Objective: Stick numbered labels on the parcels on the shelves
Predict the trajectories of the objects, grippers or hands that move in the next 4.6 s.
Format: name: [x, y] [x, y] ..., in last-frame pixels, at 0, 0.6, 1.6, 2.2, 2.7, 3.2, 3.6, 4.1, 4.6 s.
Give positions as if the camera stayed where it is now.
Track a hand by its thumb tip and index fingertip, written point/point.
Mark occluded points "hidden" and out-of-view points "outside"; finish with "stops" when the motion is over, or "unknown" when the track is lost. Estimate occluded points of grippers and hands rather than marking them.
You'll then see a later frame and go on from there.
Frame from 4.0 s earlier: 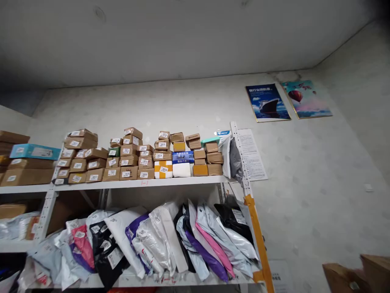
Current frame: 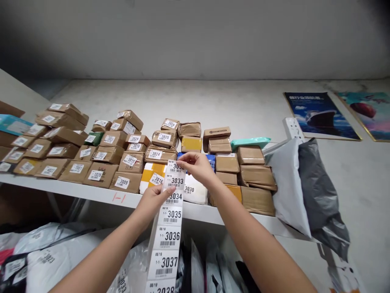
strip of numbered labels: [169, 228] [166, 224] [168, 222] [181, 222] [159, 218] [152, 226] [150, 234] outside outside
white label 3032: [176, 167] [196, 144] stops
white label 3033: [175, 181] [173, 175] [176, 165] [180, 165] [187, 128] [190, 128] stops
white label 3034: [174, 197] [172, 191] [174, 179] [182, 177] [162, 167] [159, 184] [156, 189] [169, 235] [193, 273]
white label 3035: [171, 216] [169, 209] [172, 194] [181, 192] [161, 183] [157, 203] [155, 209] [165, 271] outside
white label 3036: [168, 238] [167, 228] [170, 213] [181, 209] [160, 201] [154, 227] [152, 236] outside outside
white label 3037: [164, 264] [162, 248] [167, 234] [181, 229] [159, 223] [151, 256] [149, 269] outside outside
white label 3038: [161, 288] [158, 272] [164, 260] [181, 252] [159, 249] [154, 290] outside outside hidden
left hand: [178, 184]/[176, 188] [172, 177]/[174, 175] [176, 165]/[177, 168] [183, 166]/[181, 173] [162, 167]/[162, 176] [157, 184]/[159, 192] [155, 188]/[157, 193] [166, 255]/[171, 240] outside/[194, 290]
right hand: [176, 162]/[177, 162] [197, 142]/[198, 136] [192, 147]/[198, 143] [184, 161]/[183, 162] [189, 124]/[186, 125] [191, 130]/[190, 122] [200, 125]/[195, 117] [165, 242]/[172, 226] [194, 261]/[196, 255]

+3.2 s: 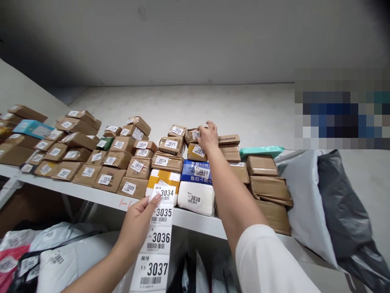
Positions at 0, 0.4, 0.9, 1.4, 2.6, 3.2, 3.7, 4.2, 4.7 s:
strip of numbered labels: [157, 238] [154, 248] outside outside [235, 278] outside outside outside outside
white label 3034: [165, 194] [161, 199] [174, 248] [198, 292] [226, 214] [251, 205] [229, 206] [234, 210] [234, 210]
white label 3035: [161, 214] [159, 221] [168, 291] outside [231, 233] [231, 254] [225, 248] [225, 251] [244, 273]
white label 3036: [158, 240] [156, 250] outside outside [233, 255] [231, 266] [229, 277] [227, 276] outside
white label 3037: [154, 273] [152, 287] outside outside [238, 286] outside outside outside outside
left hand: [163, 195]/[164, 202] [160, 199]/[162, 203] [170, 275]/[175, 256] outside [237, 226]/[228, 225] [231, 242]/[229, 251] [227, 239]/[223, 238] unknown
right hand: [198, 137]/[197, 128] [207, 132]/[202, 123] [169, 260]/[176, 241] [199, 283]/[202, 276] [232, 211]/[229, 213] [259, 206]/[252, 205] [226, 202]/[236, 193] [221, 281]/[223, 238] [249, 291]/[242, 253]

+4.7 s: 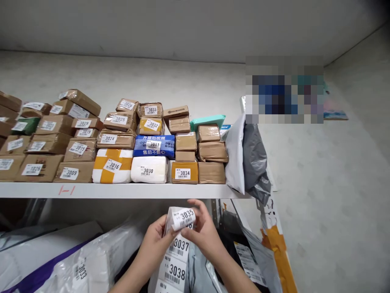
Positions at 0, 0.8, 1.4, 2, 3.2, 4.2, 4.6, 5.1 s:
strip of numbered labels: [175, 252] [187, 262] [174, 271] [177, 244] [171, 252] [171, 246] [173, 246] [178, 244]
white label 3035: [183, 217] [186, 228] [179, 232] [178, 194] [187, 156] stops
white label 3036: [174, 233] [187, 251] [177, 254] [178, 210] [176, 228] [173, 202] [176, 196] [187, 154]
white label 3037: [179, 246] [188, 280] [174, 278] [177, 232] [170, 252] [171, 225] [177, 216] [187, 208]
white label 3038: [174, 273] outside outside [176, 259] [166, 279] [171, 250] [176, 236] [184, 228]
white label 3039: hidden hidden hidden hidden hidden [169, 277] [173, 259] [179, 248]
white label 3040: hidden hidden hidden hidden hidden hidden [171, 285] [175, 264]
left hand: [183, 225]/[183, 218] [182, 237]/[181, 220] [179, 227]/[177, 238] [175, 193]/[170, 209] [178, 216]/[169, 231] [168, 195]/[166, 207] [178, 192]/[176, 193] [181, 189]/[171, 206]
right hand: [181, 227]/[186, 205] [186, 229]/[188, 215] [182, 226]/[182, 225] [183, 190]/[182, 193] [184, 155]/[191, 148] [181, 163]/[183, 164] [179, 193]/[182, 190] [192, 150]/[191, 152]

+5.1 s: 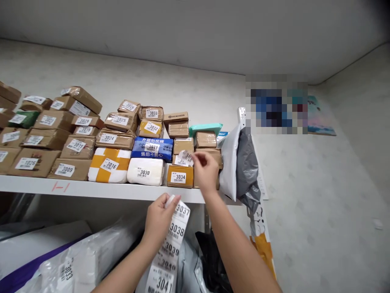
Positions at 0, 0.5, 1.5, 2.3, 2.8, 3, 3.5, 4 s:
strip of numbered labels: [169, 247] [168, 242] [158, 231] [172, 214] [163, 212] [160, 212] [157, 210] [166, 214]
white label 3036: [185, 159] [183, 146] stops
white label 3037: [181, 211] [174, 205] [167, 191] [169, 160] [179, 130] [181, 130] [178, 130] [178, 130]
white label 3038: [176, 231] [172, 226] [164, 209] [172, 172] [168, 176] [166, 177] [162, 169] [171, 171]
white label 3039: [170, 250] [170, 248] [160, 228] [172, 187] [166, 191] [163, 192] [160, 185] [170, 186]
white label 3040: [166, 265] [166, 274] [157, 248] [173, 206] [165, 209] [162, 211] [159, 203] [168, 203]
white label 3041: [161, 283] [158, 279] [153, 270] [173, 226] [163, 229] [159, 230] [158, 221] [166, 222]
white label 3042: hidden hidden hidden [174, 249] [166, 246] [163, 245] [155, 242] [164, 244]
left hand: [176, 192]/[166, 209] [169, 192]/[166, 205] [161, 180]/[160, 192] [170, 168]/[169, 177] unknown
right hand: [189, 155]/[188, 157] [181, 143]/[190, 135] [176, 164]/[172, 162] [172, 153]/[170, 153] [178, 129]/[179, 120] [179, 127]/[185, 121] [163, 163]/[163, 162] [169, 168]/[171, 166]

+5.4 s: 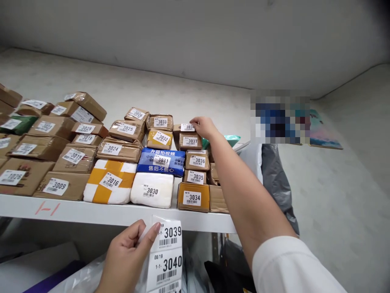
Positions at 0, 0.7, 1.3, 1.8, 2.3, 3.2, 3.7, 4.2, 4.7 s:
strip of numbered labels: [165, 259] outside outside outside outside [233, 275] [222, 280] [226, 274] [245, 262]
white label 3039: [168, 234] [199, 242] [218, 212] [220, 202] [222, 199] stops
white label 3040: [167, 266] [207, 285] [228, 241] [233, 235] [226, 230] [221, 185] [222, 173] [226, 174] [226, 174]
white label 3041: hidden outside [220, 257] [220, 252] [220, 248] [219, 196] [215, 206] [218, 193] [234, 174]
white label 3042: hidden outside [229, 292] [233, 256] [226, 280] [225, 213] [221, 230] [224, 217] [240, 190]
left hand: [156, 223]/[132, 247] [201, 236]/[196, 237] [224, 218]/[217, 217] [223, 211]/[217, 219] [217, 225]/[212, 240] [224, 197]/[212, 211] [216, 206]/[208, 220] [222, 196]/[216, 201] [235, 182]/[227, 196]
right hand: [195, 123]/[190, 121] [202, 240]/[203, 232] [224, 213]/[223, 209] [229, 199]/[225, 200] [220, 198]/[218, 189] [223, 177]/[218, 176] [230, 171]/[221, 166] [222, 195]/[220, 192] [251, 168]/[247, 169]

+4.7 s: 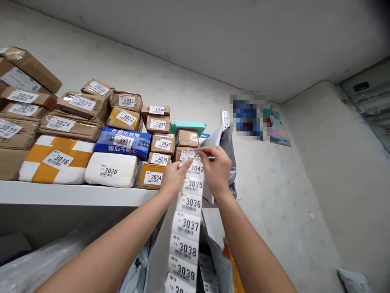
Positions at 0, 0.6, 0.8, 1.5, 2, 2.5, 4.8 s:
strip of numbered labels: [186, 225] [190, 222] [186, 222] [169, 224] [169, 221] hidden outside
white label 3041: [194, 156] [188, 137] stops
white label 3042: [195, 169] [191, 168] [187, 170] [179, 169] [190, 124] [186, 125] [191, 124]
left hand: [191, 162]/[185, 175] [188, 164]/[186, 169] [183, 167]/[182, 172] [174, 165]/[167, 182] [167, 179]/[145, 190] unknown
right hand: [206, 150]/[202, 151] [192, 137]/[189, 131] [191, 137]/[188, 134] [183, 162]/[184, 163] [194, 120]/[190, 121] [189, 124]/[185, 122] outside

